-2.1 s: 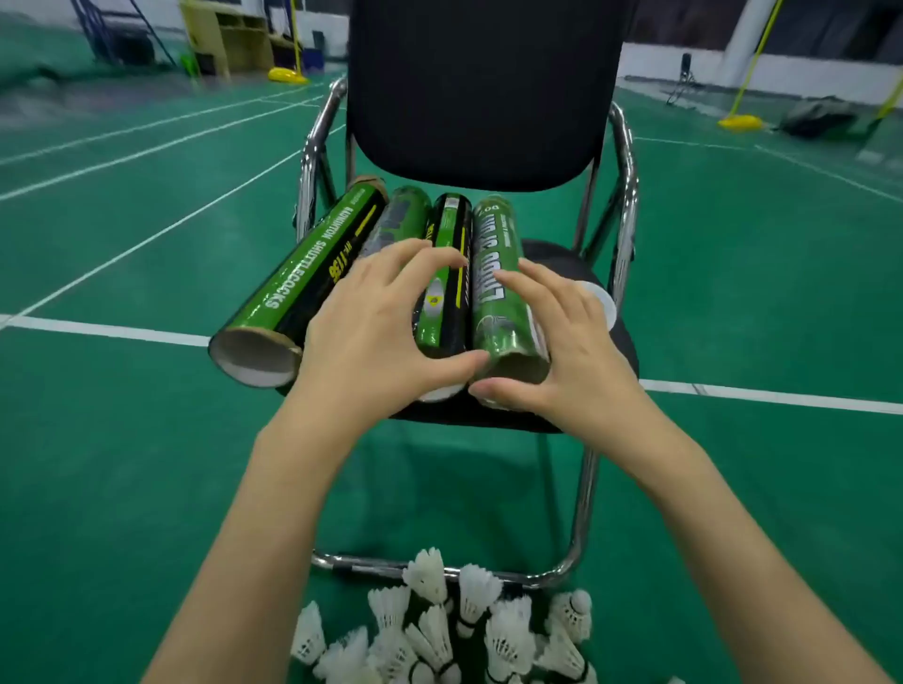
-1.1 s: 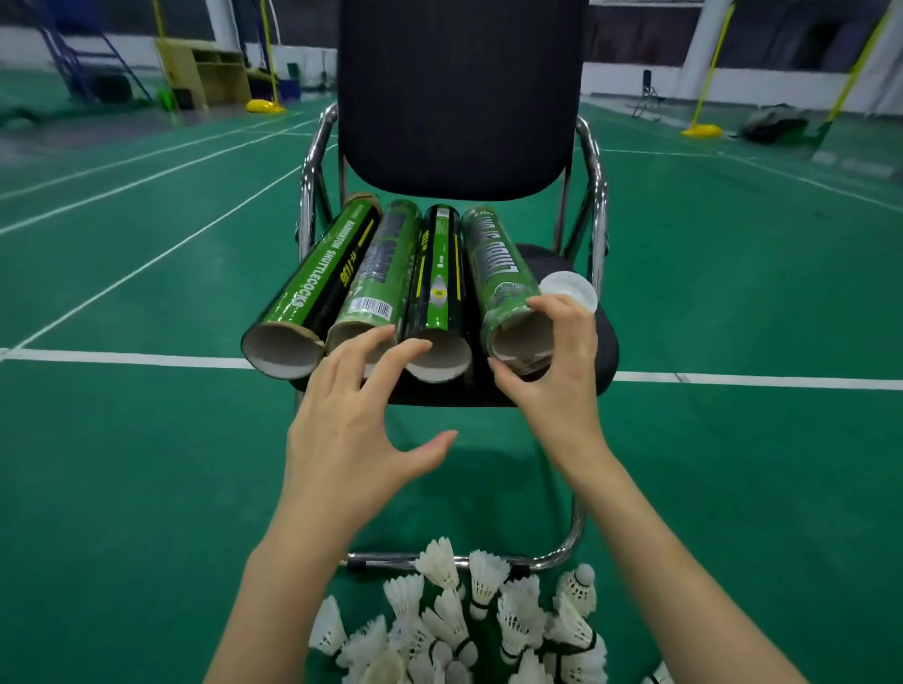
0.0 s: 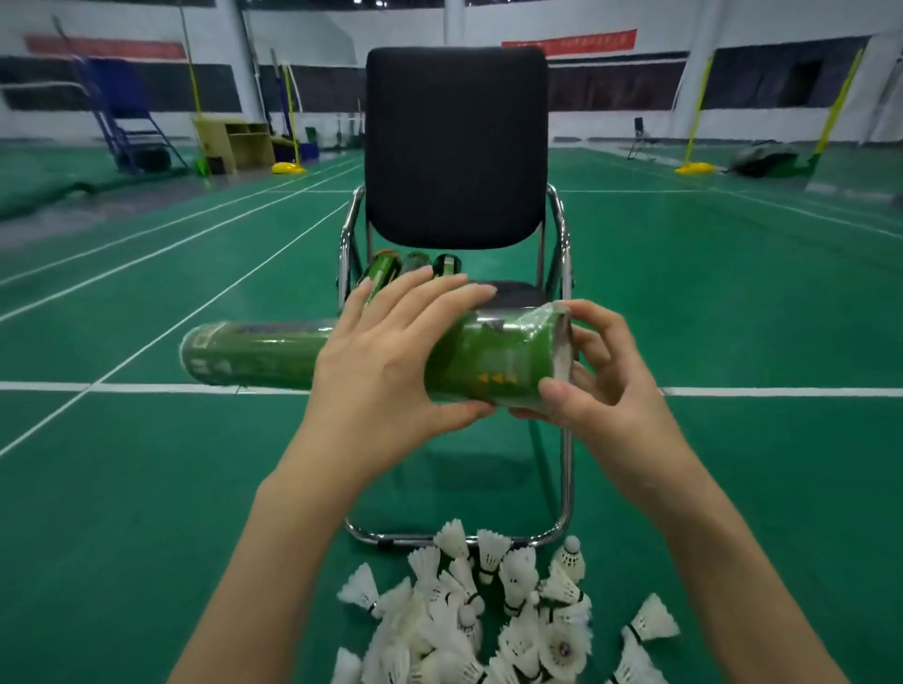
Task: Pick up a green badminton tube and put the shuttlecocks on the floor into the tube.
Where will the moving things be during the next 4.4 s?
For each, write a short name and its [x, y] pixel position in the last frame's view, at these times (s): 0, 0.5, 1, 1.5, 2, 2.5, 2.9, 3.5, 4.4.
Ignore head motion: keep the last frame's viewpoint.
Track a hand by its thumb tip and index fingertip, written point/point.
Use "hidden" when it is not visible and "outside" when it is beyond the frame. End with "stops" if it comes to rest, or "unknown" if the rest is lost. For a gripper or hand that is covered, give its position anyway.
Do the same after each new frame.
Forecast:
green shuttlecock tube with clear wrap: [378, 355] [381, 546] [370, 620] [374, 645] stops
white feather shuttlecock: [519, 642] [519, 642] [519, 642] [520, 631] [522, 600] [497, 582] [499, 604] hidden hidden
left hand: [495, 400]/[483, 286] [478, 569]/[478, 473] [449, 633]/[451, 548] [455, 644]/[450, 564] [459, 647]/[455, 566] [459, 654]/[457, 569] [465, 664]/[456, 574] [432, 676]/[434, 595] [427, 679]/[431, 596]
right hand: [537, 396]/[547, 314] [506, 515]/[496, 474] [510, 584]/[510, 559] [518, 649]/[518, 631] [533, 597]/[531, 595] [500, 595]/[499, 589] [468, 623]/[480, 608] [474, 630]/[476, 608] [515, 635]/[516, 615]

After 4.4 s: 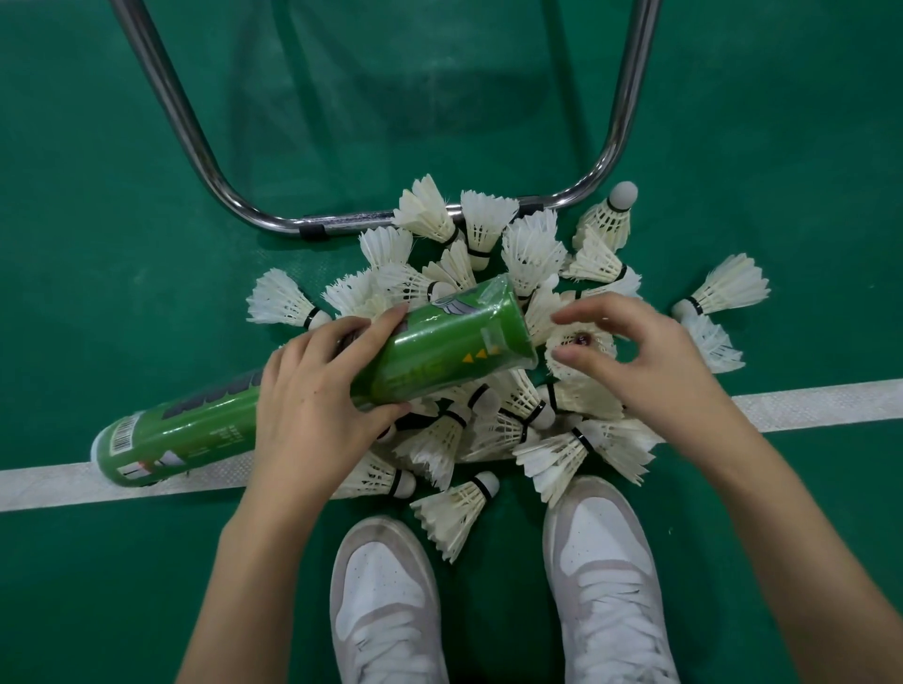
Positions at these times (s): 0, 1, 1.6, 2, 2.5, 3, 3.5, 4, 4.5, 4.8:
white feather shuttlecock: [578, 350] [560, 341] [585, 302] [546, 311] [537, 328] hidden hidden hidden hidden hidden
right hand: [547, 348]/[547, 319] [575, 364]/[578, 345] [601, 312]/[604, 316] [573, 311]/[561, 310] [485, 370]/[517, 326] [487, 371]/[496, 339] [487, 373]/[490, 335] [532, 352]/[532, 329] [556, 322]/[568, 284] [552, 332]/[558, 307]

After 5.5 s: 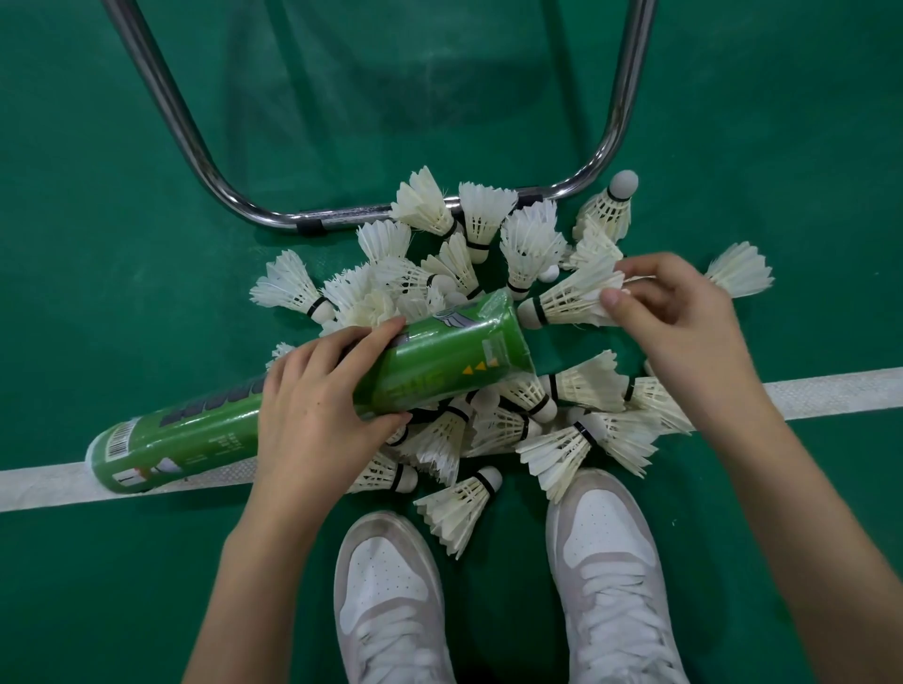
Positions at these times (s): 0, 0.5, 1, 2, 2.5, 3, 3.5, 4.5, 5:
white feather shuttlecock: [574, 299] [532, 307] [533, 325] hidden hidden hidden hidden hidden hidden
white feather shuttlecock: [610, 292] [610, 292] [610, 292] [610, 292] [610, 292] [610, 292] [592, 315] [559, 312] [536, 323]
right hand: [599, 286]/[604, 272] [521, 328]/[527, 311] [492, 358]/[526, 318] [479, 375]/[489, 333] [535, 353]/[528, 322] [633, 302]/[657, 267] [609, 315]/[623, 280] [571, 321]/[577, 268] [494, 363]/[522, 313]

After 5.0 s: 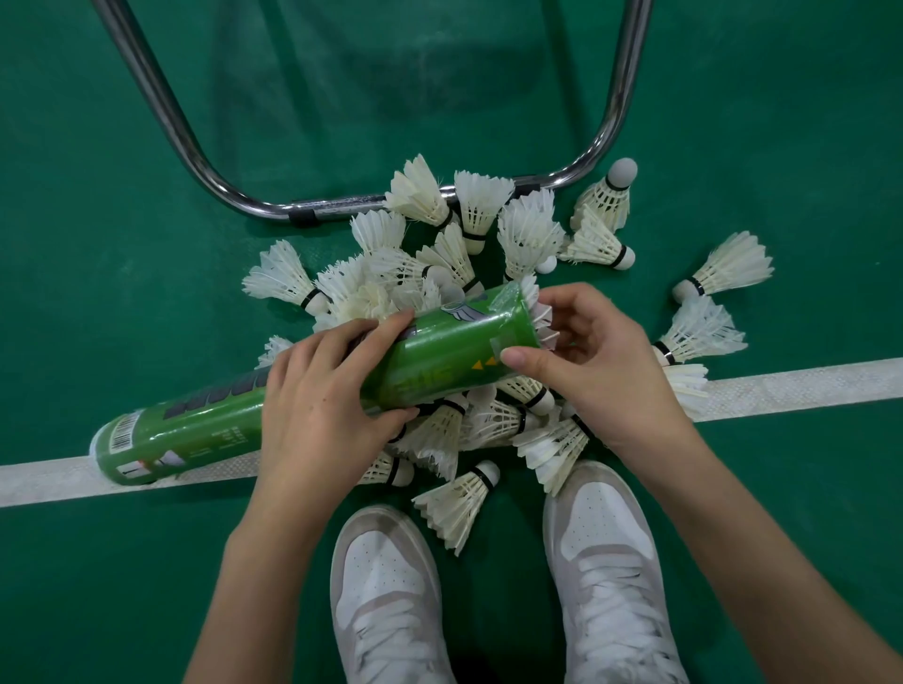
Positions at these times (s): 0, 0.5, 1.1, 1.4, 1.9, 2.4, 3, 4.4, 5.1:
white feather shuttlecock: [528, 240] [528, 240] [528, 240] [528, 240] [528, 240] [529, 262] [558, 271] hidden hidden
right hand: [492, 355]/[521, 304] [481, 355]/[477, 321] [471, 373]/[476, 315] [479, 369]/[474, 319] [544, 260]/[538, 235] [534, 259]/[529, 246] [571, 264]/[570, 251] [487, 361]/[483, 317] [494, 370]/[476, 322]

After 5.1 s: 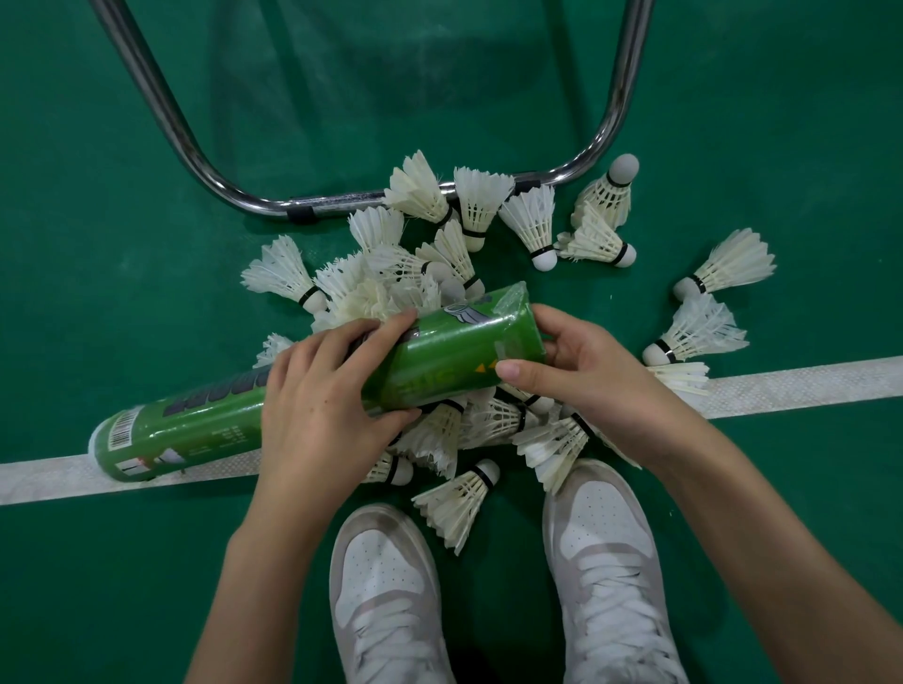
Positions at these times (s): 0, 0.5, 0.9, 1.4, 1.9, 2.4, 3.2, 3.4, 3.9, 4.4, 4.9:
white feather shuttlecock: [583, 373] [583, 373] [584, 373] [585, 353] [595, 299] [546, 318] hidden hidden hidden hidden hidden
white feather shuttlecock: [531, 388] [531, 388] [531, 388] [531, 388] [531, 388] [531, 388] [531, 388] [531, 388] [531, 388] [531, 388] [540, 368]
right hand: [496, 367]/[477, 318] [603, 342]/[606, 311] [602, 374]/[611, 351] [601, 355]/[610, 326] [624, 299]/[643, 261] [521, 353]/[544, 303] [507, 369]/[523, 318] [497, 372]/[519, 314] [490, 374]/[513, 315] [546, 336]/[550, 311] [529, 345]/[517, 303]

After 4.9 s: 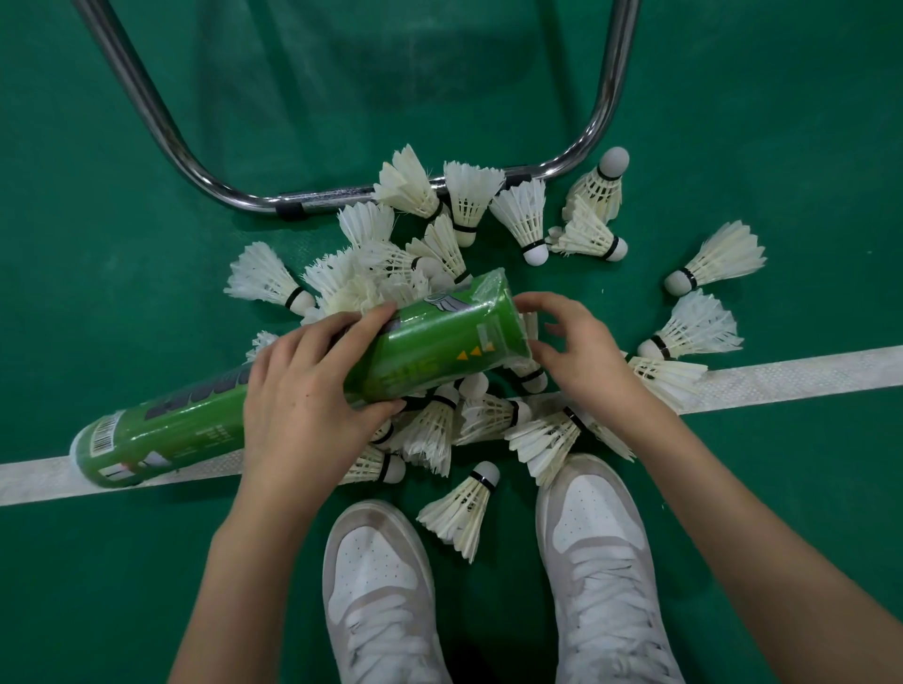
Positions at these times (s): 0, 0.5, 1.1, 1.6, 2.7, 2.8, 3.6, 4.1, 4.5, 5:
white feather shuttlecock: [529, 362] [539, 361] [563, 284] [524, 305] hidden hidden hidden hidden hidden hidden
white feather shuttlecock: [590, 236] [590, 236] [590, 236] [590, 236] [590, 236] [590, 236] [587, 236] [583, 261] [586, 297] [569, 285]
right hand: [520, 340]/[507, 298] [539, 340]/[545, 332] [581, 277]/[597, 280] [485, 341]/[518, 322] [477, 365]/[483, 319] [480, 364]/[478, 316] [577, 263]/[584, 229] [566, 282]/[587, 199] [571, 288]/[587, 270] [594, 274]/[586, 273]

